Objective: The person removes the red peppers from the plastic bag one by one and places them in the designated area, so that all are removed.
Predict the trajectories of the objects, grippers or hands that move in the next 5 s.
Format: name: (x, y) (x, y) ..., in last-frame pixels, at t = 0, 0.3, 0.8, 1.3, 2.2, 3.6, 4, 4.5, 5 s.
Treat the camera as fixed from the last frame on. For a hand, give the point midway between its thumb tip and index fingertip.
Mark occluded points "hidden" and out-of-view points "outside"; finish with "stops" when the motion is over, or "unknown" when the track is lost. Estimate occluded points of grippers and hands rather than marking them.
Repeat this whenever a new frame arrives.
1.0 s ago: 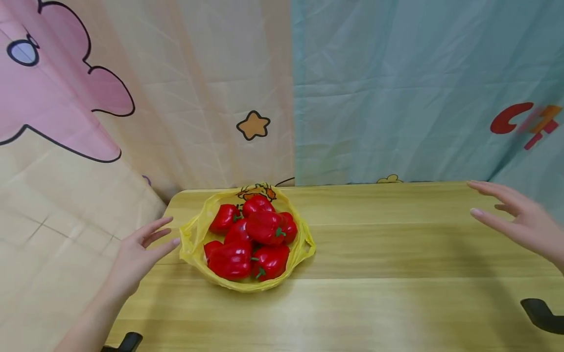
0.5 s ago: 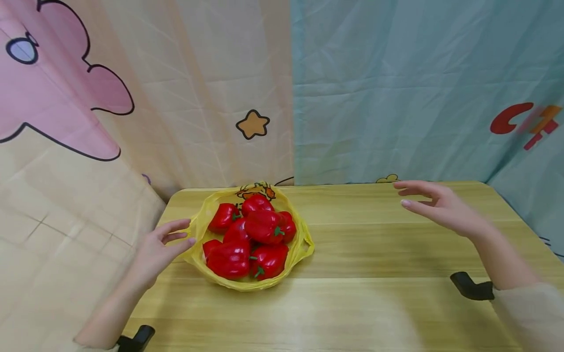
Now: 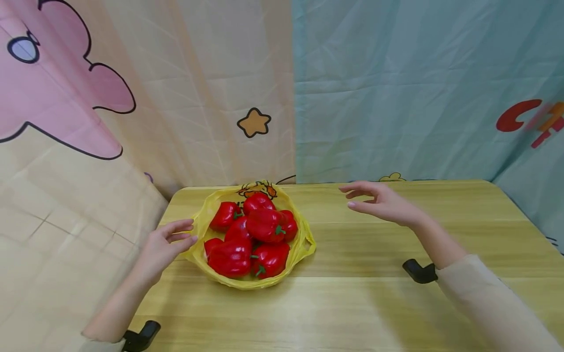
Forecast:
red bell pepper: (265, 226) (265, 226) (265, 226) (265, 225) (263, 224) (280, 203) (298, 198) (310, 194) (320, 197)
right hand: (343, 198) (315, 201) (282, 210) (270, 215) (265, 216) (286, 195) (305, 189) (319, 186) (328, 189)

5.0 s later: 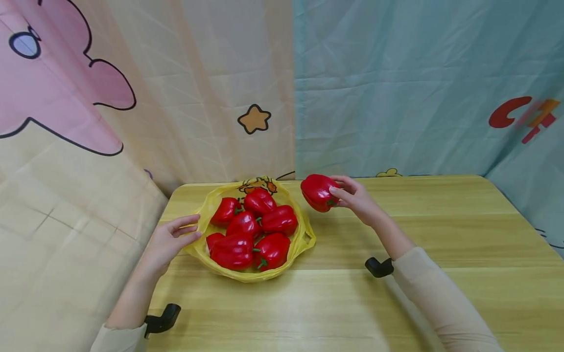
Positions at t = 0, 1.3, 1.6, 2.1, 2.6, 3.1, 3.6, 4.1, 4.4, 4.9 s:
red bell pepper: (320, 193) (331, 202) (331, 199) (332, 197) (329, 192) (326, 188) stops
right hand: (328, 184) (337, 194) (337, 191) (337, 189) (335, 183) (332, 179) (332, 178) (334, 176) (332, 173) (309, 181)

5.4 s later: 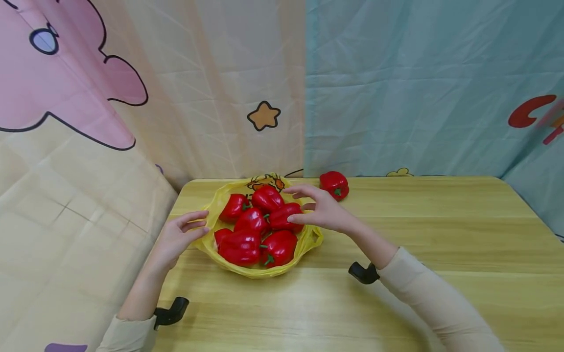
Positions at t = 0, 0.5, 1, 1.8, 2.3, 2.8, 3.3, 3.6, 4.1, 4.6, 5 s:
red bell pepper: (240, 247) (240, 247) (240, 247) (240, 247) (240, 246) (239, 244) (237, 243) (237, 243) (237, 242) (239, 237) (247, 233)
right hand: (285, 206) (260, 230) (251, 240) (244, 248) (242, 249) (239, 246) (239, 245) (239, 246) (238, 246) (242, 242) (250, 237)

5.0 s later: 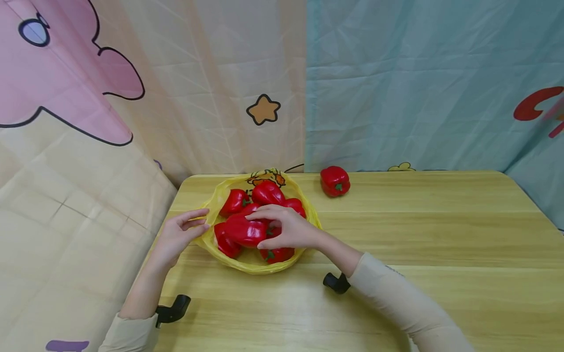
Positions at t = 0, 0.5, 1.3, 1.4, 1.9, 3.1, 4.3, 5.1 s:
red bell pepper: (247, 230) (257, 220) (294, 196) (295, 195) (306, 191) (337, 183) (368, 179) (375, 178)
right hand: (250, 234) (263, 223) (300, 201) (301, 201) (312, 196) (345, 190) (374, 182) (381, 180)

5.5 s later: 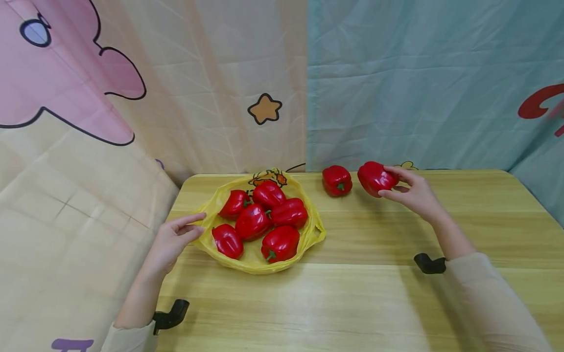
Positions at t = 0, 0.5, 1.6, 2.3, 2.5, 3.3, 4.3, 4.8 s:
red bell pepper: (377, 179) (375, 182) (369, 177) stops
right hand: (382, 180) (378, 183) (370, 174) (372, 171) (378, 168) (358, 160) (306, 185) (290, 198)

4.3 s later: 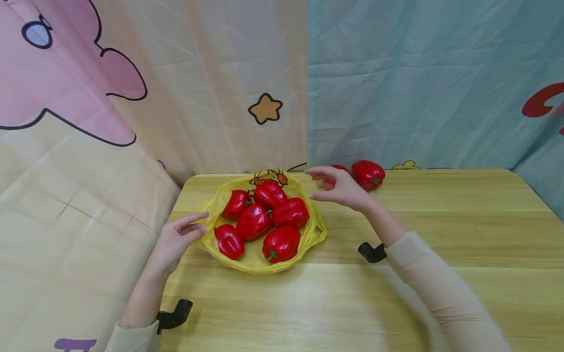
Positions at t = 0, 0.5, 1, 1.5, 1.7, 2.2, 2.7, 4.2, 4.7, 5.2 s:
red bell pepper: (291, 213) (291, 213) (291, 213) (290, 212) (290, 212) (290, 212) (290, 213) (284, 206) (285, 204) (293, 201)
right hand: (307, 185) (291, 198) (289, 204) (293, 207) (292, 209) (291, 212) (292, 212) (289, 203) (291, 202) (299, 199)

